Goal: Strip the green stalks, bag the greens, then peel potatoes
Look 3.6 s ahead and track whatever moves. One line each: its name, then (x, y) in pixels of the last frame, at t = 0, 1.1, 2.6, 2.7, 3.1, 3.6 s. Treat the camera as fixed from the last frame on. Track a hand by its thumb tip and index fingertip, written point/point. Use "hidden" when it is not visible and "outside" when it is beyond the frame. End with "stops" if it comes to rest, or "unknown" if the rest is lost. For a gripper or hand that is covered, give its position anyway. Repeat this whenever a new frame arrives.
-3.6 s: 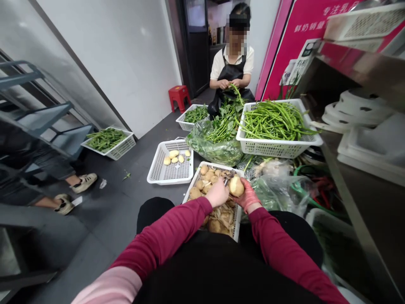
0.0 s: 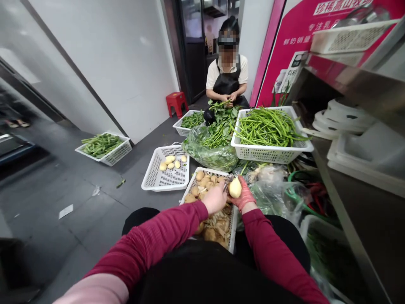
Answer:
left hand: (225, 193)/(226, 182) (223, 199)/(223, 186) (225, 196)/(224, 185) (227, 204)/(226, 191) (225, 192)/(224, 184) (223, 190)/(224, 180)

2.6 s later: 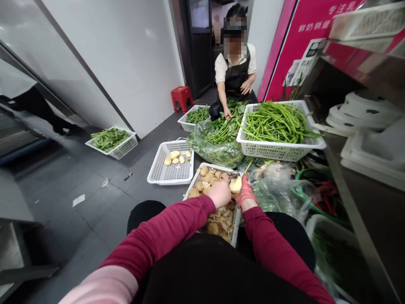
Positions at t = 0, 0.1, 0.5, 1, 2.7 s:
metal vegetable peeler: (230, 180) (234, 181) (230, 178) (229, 178) (223, 187)

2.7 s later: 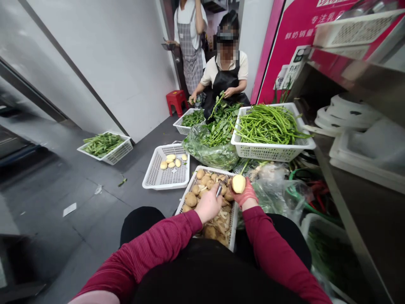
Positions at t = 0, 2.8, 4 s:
metal vegetable peeler: (219, 190) (196, 220) (186, 187)
left hand: (220, 196)/(220, 185) (191, 226)/(196, 224) (189, 191)/(189, 185)
right hand: (246, 175)/(238, 176) (202, 212)/(200, 203) unknown

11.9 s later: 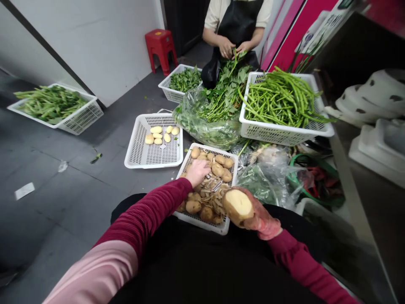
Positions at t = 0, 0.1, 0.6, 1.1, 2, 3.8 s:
metal vegetable peeler: (215, 182) (216, 182) (221, 185) (227, 187) (238, 182) (243, 198)
large brown potato: (238, 206) (240, 205) (239, 203) (240, 193) (242, 178) (249, 172)
left hand: (213, 168)/(211, 173) (212, 168)/(211, 172) (214, 170)/(211, 175) (214, 171)/(213, 174) (234, 209)/(236, 187) (242, 209)/(239, 189)

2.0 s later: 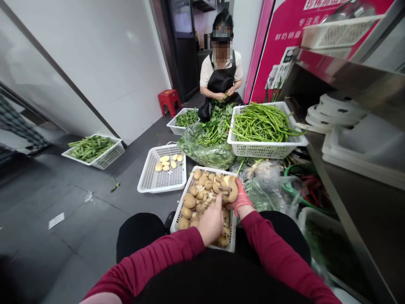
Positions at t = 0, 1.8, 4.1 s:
metal vegetable peeler: (223, 190) (230, 205) (222, 171)
large brown potato: (229, 188) (238, 184) (236, 178)
left hand: (221, 213)/(223, 195) (230, 214)/(228, 198) (222, 178)/(223, 167)
right hand: (236, 176)/(224, 180) (249, 176)/(237, 175) (244, 172)/(234, 171)

